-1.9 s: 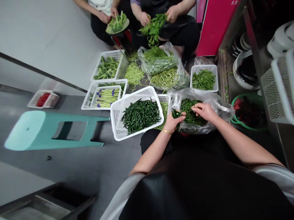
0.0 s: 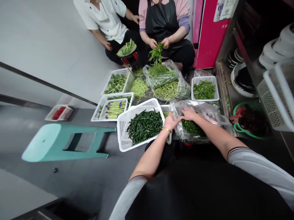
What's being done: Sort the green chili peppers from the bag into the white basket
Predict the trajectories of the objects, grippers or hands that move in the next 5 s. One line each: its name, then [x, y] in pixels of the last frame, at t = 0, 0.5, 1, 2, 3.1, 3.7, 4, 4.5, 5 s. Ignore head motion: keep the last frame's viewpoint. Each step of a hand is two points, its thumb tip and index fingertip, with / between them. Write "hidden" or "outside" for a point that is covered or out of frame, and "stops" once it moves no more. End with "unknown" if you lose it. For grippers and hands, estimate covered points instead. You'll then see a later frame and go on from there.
handful of green chili peppers: hidden hidden hidden [198, 139] [183, 124] [186, 125] [181, 128] [188, 126] [189, 128]
left hand: [180, 119]/[174, 113] [179, 115]/[176, 106] [186, 137]/[182, 136] [206, 133]/[201, 136] [185, 122]/[187, 121] [193, 122]/[191, 122] [185, 119]/[186, 120] [198, 126]/[194, 128] [197, 128]/[191, 130]
right hand: [180, 117]/[182, 112] [202, 125]/[200, 120] [209, 114]/[207, 113] [203, 124]/[204, 125] [197, 116]/[201, 118] [194, 122]/[196, 128] unknown

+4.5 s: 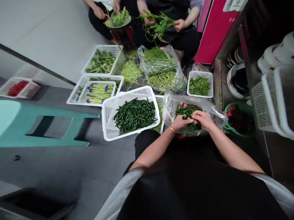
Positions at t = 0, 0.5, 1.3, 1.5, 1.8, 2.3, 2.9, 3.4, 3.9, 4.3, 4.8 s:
handful of green chili peppers: [185, 120] [185, 122] [181, 117] [182, 119] [181, 125] [181, 117] [189, 129] [183, 124] [183, 122] [183, 120] [184, 127]
left hand: [195, 121]/[190, 122] [194, 122]/[187, 124] [191, 117]/[189, 116] [193, 118]/[188, 119] [187, 119]/[185, 122] [192, 120]/[188, 119] [191, 131]/[193, 131] [185, 126]/[186, 124] unknown
right hand: [193, 115]/[195, 117] [189, 117]/[193, 119] [197, 118]/[197, 119] [188, 122]/[189, 125] [193, 124]/[195, 127] [197, 115]/[200, 117] [202, 127]/[201, 124] [200, 129]/[201, 129] [196, 119]/[197, 118] [189, 116]/[188, 119] [191, 117]/[193, 120]

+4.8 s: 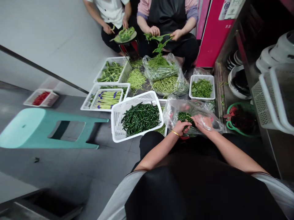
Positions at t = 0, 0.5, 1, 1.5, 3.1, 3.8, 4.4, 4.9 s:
handful of green chili peppers: [186, 127] [187, 129] [174, 119] hidden [176, 114] [182, 111] [177, 112] [186, 117]
left hand: [192, 123]/[190, 125] [193, 131]/[190, 134] [182, 118]/[179, 116] unknown
right hand: [193, 118]/[195, 121] [191, 122]/[194, 126] [184, 113]/[186, 113] [185, 119]/[184, 118] [191, 115]/[189, 113] unknown

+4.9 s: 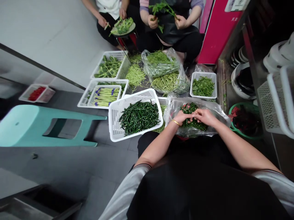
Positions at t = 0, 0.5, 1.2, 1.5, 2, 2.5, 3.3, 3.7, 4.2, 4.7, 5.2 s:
handful of green chili peppers: [186, 117] [182, 121] [176, 118] [182, 113] [182, 113] [181, 120] [181, 117] [182, 119] [183, 132] [185, 132] [186, 131]
left hand: [197, 115]/[193, 114] [189, 116]/[187, 116] [184, 115]/[182, 113] [190, 114]/[186, 112] [190, 114]/[186, 113] [188, 117]/[186, 116] [190, 113]/[187, 111] [189, 118]/[185, 116] [188, 131]/[187, 128] unknown
right hand: [191, 114]/[194, 116] [190, 121]/[191, 127] [197, 116]/[199, 117] [198, 114]/[197, 116] [195, 115]/[196, 117] [191, 125]/[190, 126] [187, 113]/[189, 117] [187, 129]/[190, 131] [189, 142]/[192, 146] [191, 114]/[191, 116] [192, 130]/[194, 133]

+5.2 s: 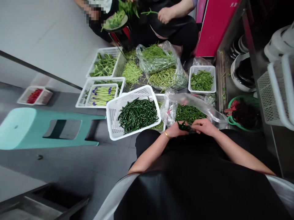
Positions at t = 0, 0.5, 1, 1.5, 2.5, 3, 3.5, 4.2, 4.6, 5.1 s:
clear plastic bag of green chilies: [192, 112] [192, 112] [192, 112] [192, 112] [192, 112] [193, 113] [189, 115] [194, 106] [196, 107] [193, 110]
handful of green chili peppers: [184, 127] [173, 122] [180, 119] [181, 119] [134, 113] hidden hidden hidden hidden hidden
left hand: [191, 134]/[187, 129] [179, 122]/[179, 119] [187, 116]/[185, 113] [188, 117]/[186, 114] [140, 112]/[134, 106] [173, 109]/[171, 109] [164, 105]/[170, 109] [165, 99]/[170, 100] [171, 102]/[162, 92] [184, 109]/[173, 98]
right hand: [190, 126]/[192, 129] [194, 114]/[195, 114] [186, 115]/[188, 115] [188, 122]/[191, 123] [194, 109]/[195, 107] [204, 104]/[211, 93] [208, 88]/[212, 93] [215, 86]/[219, 81] [201, 110]/[190, 102] [204, 98]/[204, 102]

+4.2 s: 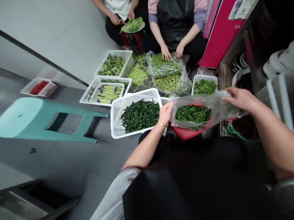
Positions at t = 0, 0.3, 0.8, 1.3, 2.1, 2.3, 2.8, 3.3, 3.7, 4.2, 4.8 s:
clear plastic bag of green chilies: [198, 111] [201, 112] [195, 115] [193, 117] [194, 123] [196, 123] stops
handful of green chili peppers: hidden hidden hidden hidden hidden hidden [199, 130] [192, 119] [189, 124] [193, 121] [188, 127]
left hand: [173, 102]/[176, 103] [179, 105]/[171, 95] [187, 114]/[177, 102] [181, 130]/[183, 113] [189, 146]/[192, 140] [192, 147]/[194, 142] [206, 128]/[203, 130] [197, 120]/[197, 119] [196, 123]/[192, 123] [200, 123]/[195, 122] [198, 125]/[193, 130]
right hand: [220, 94]/[223, 91] [205, 115]/[196, 107] [207, 106]/[205, 109] [200, 108]/[197, 116] [206, 127]/[206, 126] [200, 124]/[200, 124] [205, 120]/[205, 121] [199, 117]/[203, 121] [200, 120]/[203, 125] [195, 119]/[198, 122] [192, 139]/[198, 142]

